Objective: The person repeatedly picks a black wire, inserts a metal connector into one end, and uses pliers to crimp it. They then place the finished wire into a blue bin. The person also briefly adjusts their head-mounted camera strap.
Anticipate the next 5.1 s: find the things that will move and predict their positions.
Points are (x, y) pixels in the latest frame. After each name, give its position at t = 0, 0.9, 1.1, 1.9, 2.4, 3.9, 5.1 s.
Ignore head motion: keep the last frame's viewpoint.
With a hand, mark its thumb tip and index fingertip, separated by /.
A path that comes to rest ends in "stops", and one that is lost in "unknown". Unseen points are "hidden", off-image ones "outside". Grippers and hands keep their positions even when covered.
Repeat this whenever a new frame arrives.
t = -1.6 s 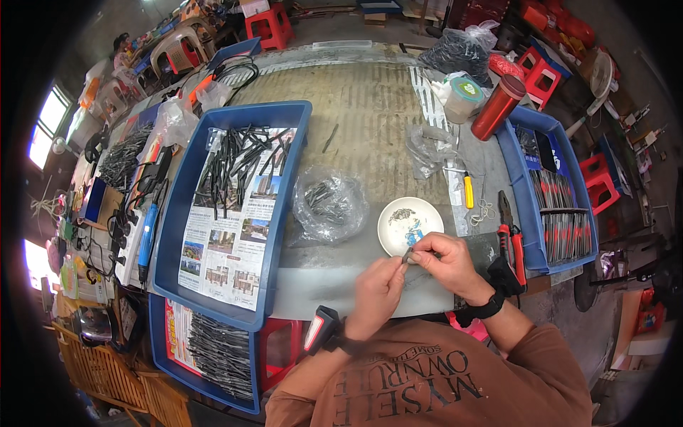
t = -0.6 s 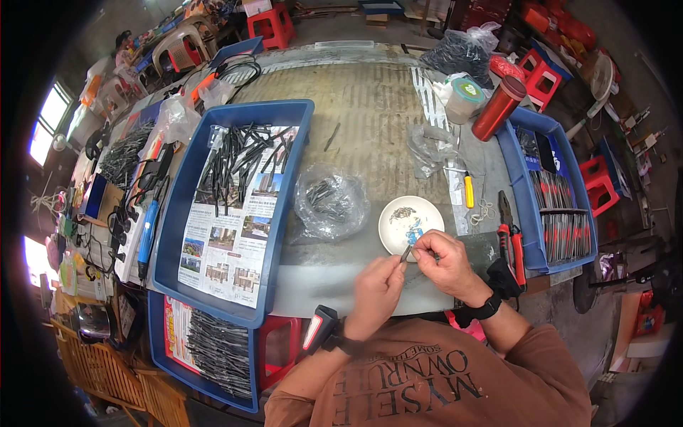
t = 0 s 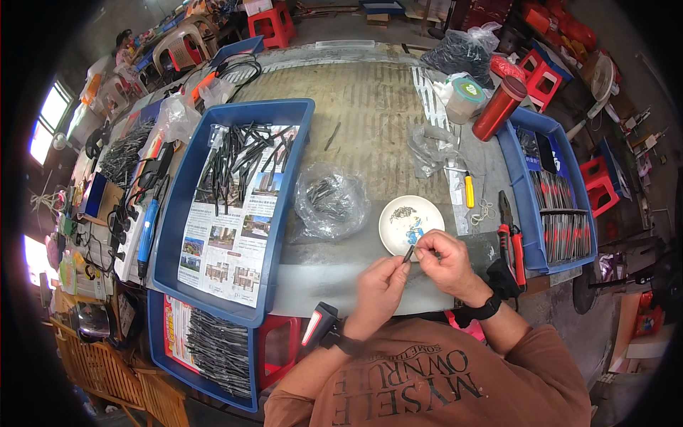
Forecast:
black wire piece: (408, 254) (408, 254) (409, 255) (408, 255) (407, 256) (374, 262) (343, 257)
left hand: (406, 268)/(406, 260) (409, 267)/(407, 260) (407, 268)/(407, 260) (404, 268)/(406, 260) (405, 269)/(406, 261) (374, 274)/(379, 269) (346, 268)/(349, 265)
right hand: (420, 252)/(423, 249) (422, 255)/(422, 252) (420, 254)/(420, 252) (418, 252)/(418, 251) (415, 248)/(415, 249) (374, 211)/(371, 202) (339, 206)/(338, 202)

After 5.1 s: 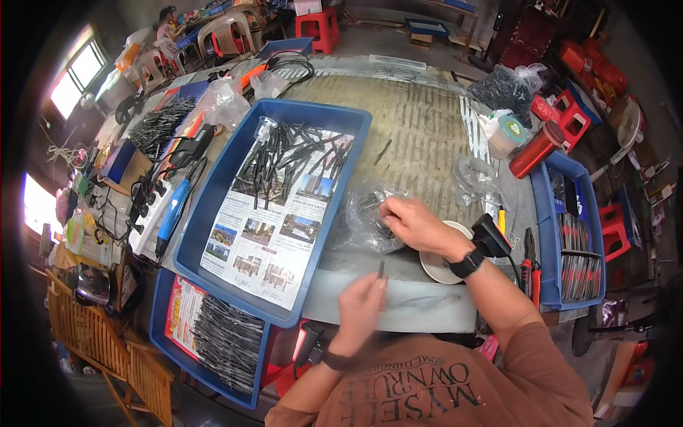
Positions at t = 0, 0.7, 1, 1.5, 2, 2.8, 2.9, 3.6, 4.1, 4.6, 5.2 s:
black wire piece: (381, 270) (399, 263) (411, 266) (423, 280) (427, 280) (430, 282) (429, 283) (429, 267) (421, 264) stops
small metal connector: hidden (413, 277) (420, 275) (440, 269) (442, 272) (439, 277) (439, 277) hidden hidden hidden hidden
left hand: (383, 281)/(386, 278) (403, 271)/(407, 271) (414, 276)/(417, 274) (422, 290)/(424, 286) (425, 292)/(428, 288) (424, 290)/(426, 287) (425, 290)/(427, 288) (422, 282)/(426, 283) (415, 281)/(420, 279) stops
right hand: (385, 221)/(385, 217) (419, 281)/(415, 273) (426, 274)/(422, 271) (448, 262)/(445, 263) (449, 264)/(445, 266) (445, 271)/(442, 270) (447, 269)/(441, 271) (481, 245)/(477, 239) (496, 236)/(495, 232) (478, 233)/(477, 233) (470, 239)/(469, 240)

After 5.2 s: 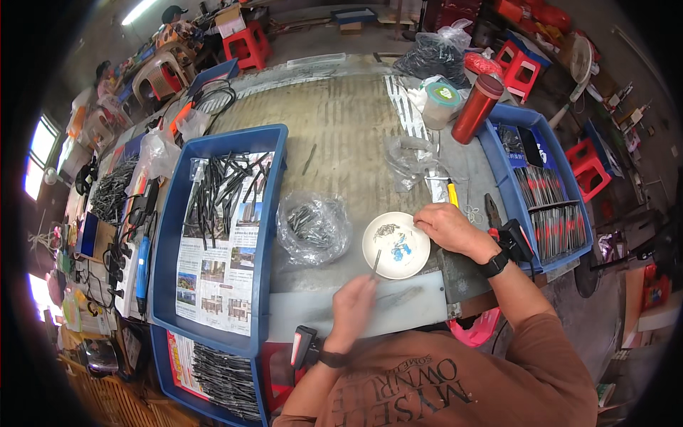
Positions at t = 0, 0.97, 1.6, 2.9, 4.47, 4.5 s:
black wire piece: (376, 264) (376, 271) (379, 270) (380, 266) (380, 250) (381, 249)
left hand: (371, 283)/(377, 282) (370, 289)/(372, 288) (372, 290)/(376, 289) (375, 284)/(378, 281) (378, 270)/(375, 251) (379, 271)/(376, 251)
right hand: (420, 224)/(421, 225) (408, 157)/(409, 159) (409, 157)/(409, 158) (406, 248)/(407, 247) (393, 253)/(390, 251) (393, 254)/(390, 251)

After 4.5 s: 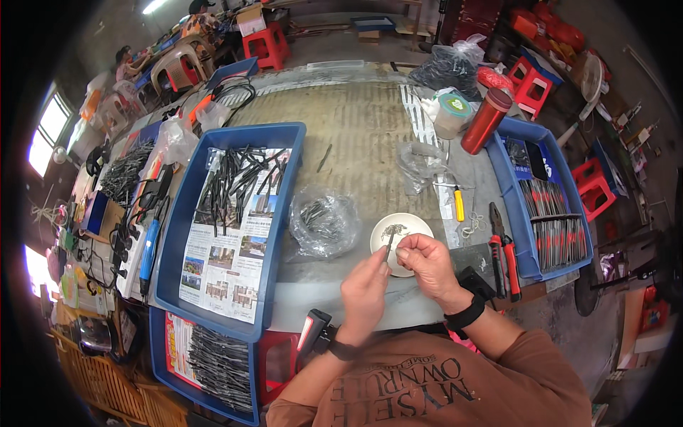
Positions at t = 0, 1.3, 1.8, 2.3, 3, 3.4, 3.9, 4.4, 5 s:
right hand: (399, 251)/(397, 248) (401, 244)/(393, 248) (401, 250)/(392, 253) (401, 248)/(395, 253) (402, 247)/(399, 253) (407, 239)/(404, 246) (401, 243)/(403, 245) (403, 244)/(405, 246) (401, 253)/(403, 253)

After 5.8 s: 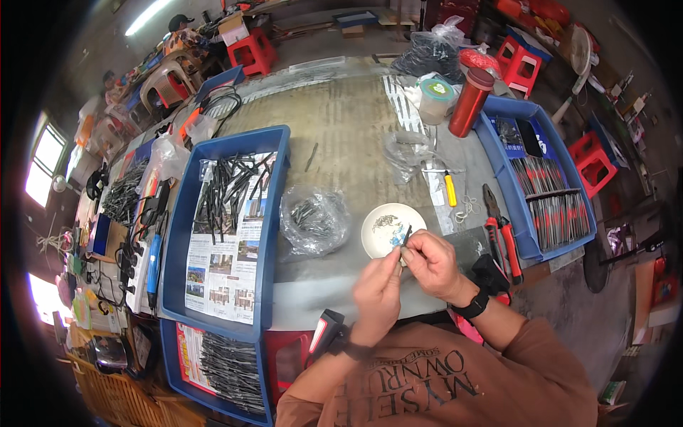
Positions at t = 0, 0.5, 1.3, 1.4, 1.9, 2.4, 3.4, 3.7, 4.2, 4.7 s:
black wire piece: (406, 240) (412, 243) (422, 240) (421, 254) (448, 246) (470, 245) (477, 247) stops
red and black pliers: (497, 227) (497, 227) (504, 224) (499, 226) (499, 226) (499, 230) (511, 252) (536, 241) (535, 243) (513, 250)
left hand: (398, 265)/(398, 248) (404, 271)/(403, 253) (419, 264)/(415, 245) (420, 263)/(419, 250) (447, 257)/(446, 248) (467, 256)/(467, 249) (472, 254)/(474, 246) stops
right hand: (404, 249)/(407, 249) (414, 254)/(419, 254) (492, 255)/(497, 241) (496, 267)/(504, 249) (493, 279)/(504, 248) (502, 272)/(514, 238) (525, 304)/(534, 263) (544, 301)/(560, 256) (537, 302)/(551, 262) (525, 298)/(535, 261)

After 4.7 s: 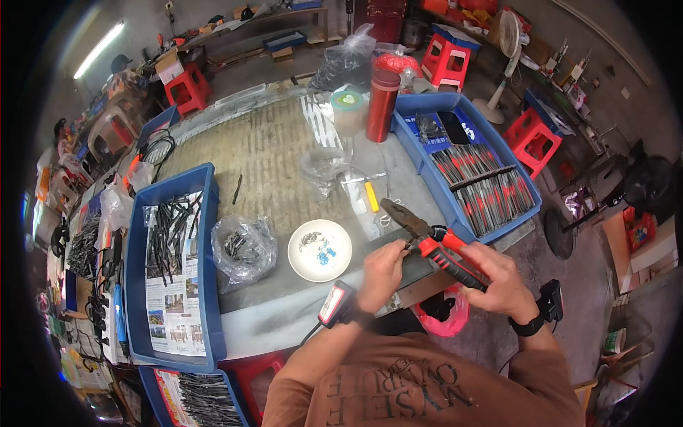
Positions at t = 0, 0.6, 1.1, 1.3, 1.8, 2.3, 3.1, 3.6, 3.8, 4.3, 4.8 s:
black wire piece: (409, 244) (356, 260) (240, 313) (171, 329) (157, 395) (193, 403) hidden hidden hidden hidden hidden
red and black pliers: (433, 242) (424, 219) (415, 218) (412, 219) (404, 218) stops
left hand: (404, 251)/(406, 243) (360, 274)/(357, 267) (244, 317)/(240, 310) (178, 331)/(176, 326) (160, 394)/(164, 398) (198, 402)/(203, 406) (170, 390)/(172, 391) (167, 402)/(138, 374) outside unknown
right hand: (466, 287)/(466, 248) (438, 247)/(445, 218) (444, 238)/(449, 219) (452, 232)/(454, 217) (423, 222)/(417, 208) (408, 224)/(402, 211) (401, 240)/(396, 233) (404, 246)/(400, 238) (409, 245)/(407, 240) (452, 310)/(442, 257) outside

